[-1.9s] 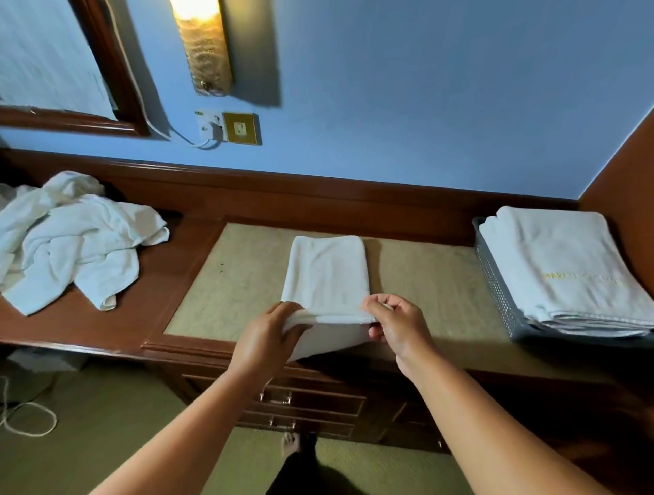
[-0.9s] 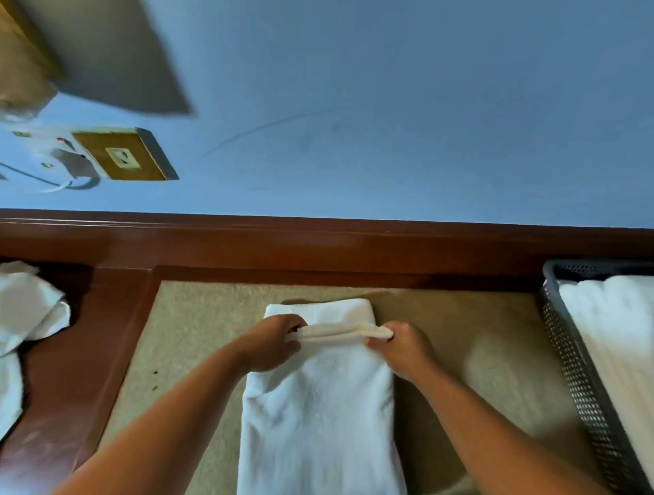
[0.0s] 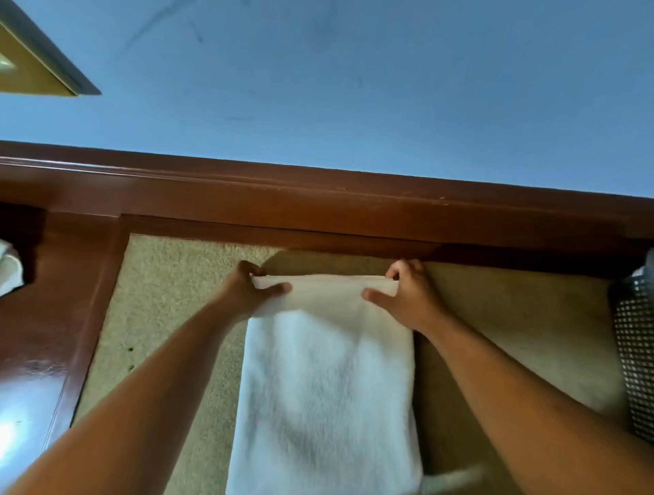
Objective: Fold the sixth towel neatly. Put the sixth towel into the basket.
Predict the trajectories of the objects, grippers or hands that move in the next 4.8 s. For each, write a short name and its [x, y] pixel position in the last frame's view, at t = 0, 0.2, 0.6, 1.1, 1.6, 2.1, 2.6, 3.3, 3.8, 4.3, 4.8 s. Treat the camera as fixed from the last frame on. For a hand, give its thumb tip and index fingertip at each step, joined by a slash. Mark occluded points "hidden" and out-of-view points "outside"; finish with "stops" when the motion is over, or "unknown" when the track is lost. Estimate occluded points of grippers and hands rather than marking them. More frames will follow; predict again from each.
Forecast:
white towel with gold hotel lettering: [327, 388] [326, 400] outside [277, 436] [276, 433] [280, 433] [279, 435] [276, 463] [278, 447] outside hidden
left hand: [289, 286]/[266, 277] [296, 298]/[288, 296] outside/[132, 469] outside/[199, 468] [208, 469]/[200, 475] [227, 467]/[210, 465] [210, 471]/[202, 483] [205, 477]/[183, 425] [220, 408]/[201, 381] [268, 461]/[279, 431] outside
right hand: [364, 291]/[387, 282] [363, 303]/[386, 284] [436, 478]/[449, 392] outside/[368, 466] [334, 486]/[351, 474] [358, 479]/[366, 482] [345, 488]/[373, 485] outside/[386, 449] [337, 426]/[364, 408] [396, 472]/[403, 445] outside

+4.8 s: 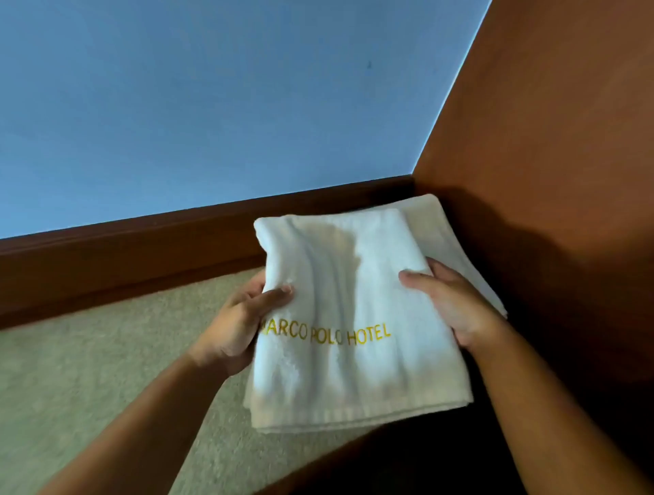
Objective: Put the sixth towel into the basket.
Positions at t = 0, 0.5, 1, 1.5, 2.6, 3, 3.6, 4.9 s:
white towel with gold hotel lettering: [353, 318] [457, 258] [465, 248] [440, 235] [464, 262] [564, 352] [564, 352] hidden
left hand: [295, 294]/[303, 278] [409, 297]/[392, 287] [426, 235]/[417, 199] [421, 236]/[392, 192] [449, 356]/[436, 297] [465, 263]/[439, 209] unknown
right hand: [400, 280]/[394, 266] [453, 261]/[463, 235] [440, 229]/[442, 201] [409, 212]/[411, 188] [477, 307]/[483, 281] [555, 274]/[565, 225] unknown

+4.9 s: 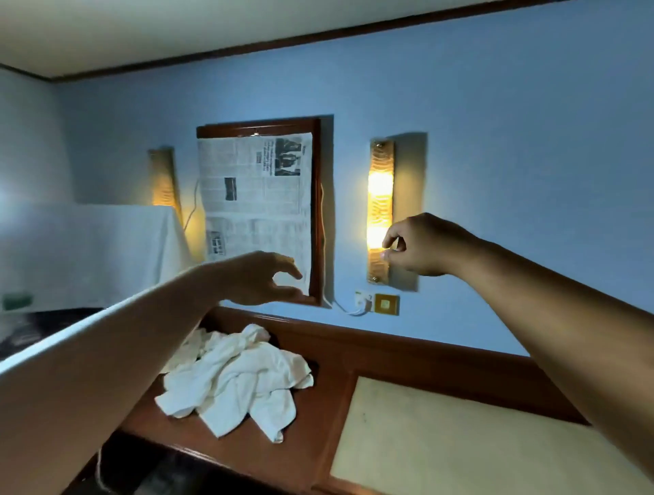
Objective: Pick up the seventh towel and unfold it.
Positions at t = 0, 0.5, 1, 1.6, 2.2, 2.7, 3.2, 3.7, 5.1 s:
white towel with cream band: [209, 362] [209, 362] [209, 362] [209, 362] [217, 354] [206, 363] [216, 364] [226, 360] [218, 351]
left hand: [301, 296]/[303, 279] [198, 345]/[202, 336] [212, 341]/[212, 339] [224, 343]/[221, 342] [224, 353]/[221, 353] [204, 359]/[199, 362] [210, 372]/[207, 370] [248, 362]/[239, 371] [227, 308]/[232, 303]
right hand: [380, 254]/[385, 250] [239, 329]/[244, 326] [249, 325]/[248, 325] [257, 328]/[255, 327] [241, 347]/[244, 347] [223, 358]/[224, 359] [236, 360]/[246, 355] [278, 358]/[271, 351] [192, 346]/[221, 330]

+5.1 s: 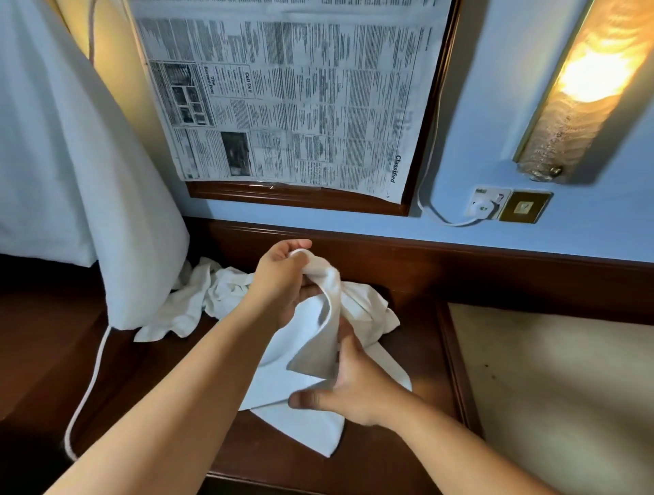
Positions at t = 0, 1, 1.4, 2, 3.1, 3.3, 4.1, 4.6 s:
white towel with cream band: [294, 332] [281, 347] [258, 365] [292, 335] [293, 343] [314, 355] [272, 347] [513, 425]
left hand: [304, 258]/[310, 245] [260, 322]/[259, 332] [304, 327]/[291, 322] [256, 309]/[260, 297] [303, 370]/[287, 372] [233, 364]/[219, 378] [274, 382]/[258, 393] [424, 387]/[413, 401]
right hand: [286, 393]/[314, 316] [395, 315]/[407, 319] [321, 329]/[325, 342] [368, 324]/[396, 287] [366, 308]/[358, 309] [517, 292]/[510, 289] [292, 363]/[305, 381] outside

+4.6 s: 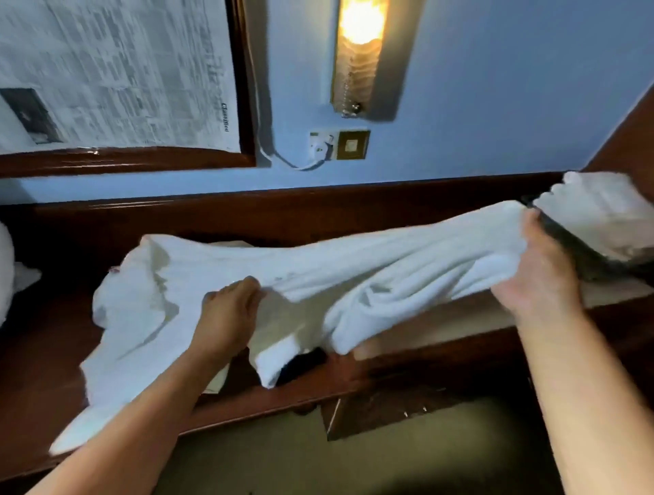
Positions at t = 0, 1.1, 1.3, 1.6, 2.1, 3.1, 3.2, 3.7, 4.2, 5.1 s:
white towel with cream band: [301, 286] outside outside outside outside outside outside outside outside outside
left hand: [259, 291]/[254, 305] outside outside outside outside outside outside outside outside outside
right hand: [524, 203]/[489, 211] outside outside outside outside outside outside outside outside outside

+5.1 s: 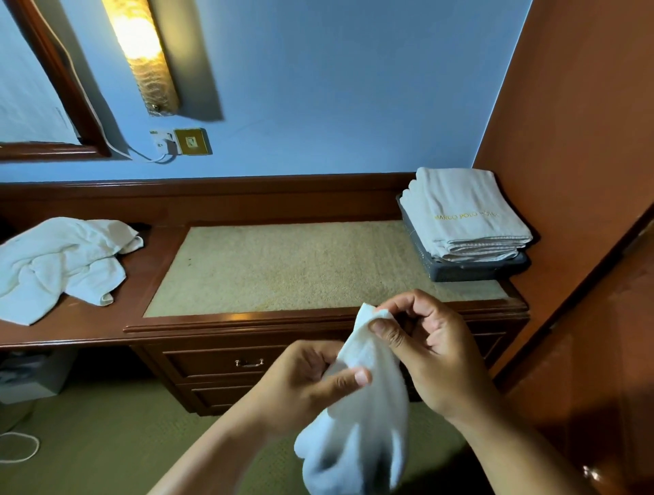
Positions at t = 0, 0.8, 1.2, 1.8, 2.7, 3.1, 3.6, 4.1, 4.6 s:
white towel with cream band: [358, 424] [357, 315] [355, 155] [304, 105] [203, 242] [172, 264] [355, 378] [408, 481] outside
left hand: [370, 368]/[360, 379] [348, 223]/[346, 233] [376, 14]/[339, 46] [221, 58]/[210, 53] [128, 136]/[138, 149] [156, 155]/[151, 154] [248, 315]/[237, 304] [288, 379]/[293, 328] [242, 388]/[247, 383]
right hand: [371, 321]/[380, 323] [396, 194]/[390, 181] outside outside [256, 46]/[238, 60] [192, 186]/[199, 197] [340, 268]/[373, 282] [389, 351]/[430, 372] [272, 359]/[297, 384]

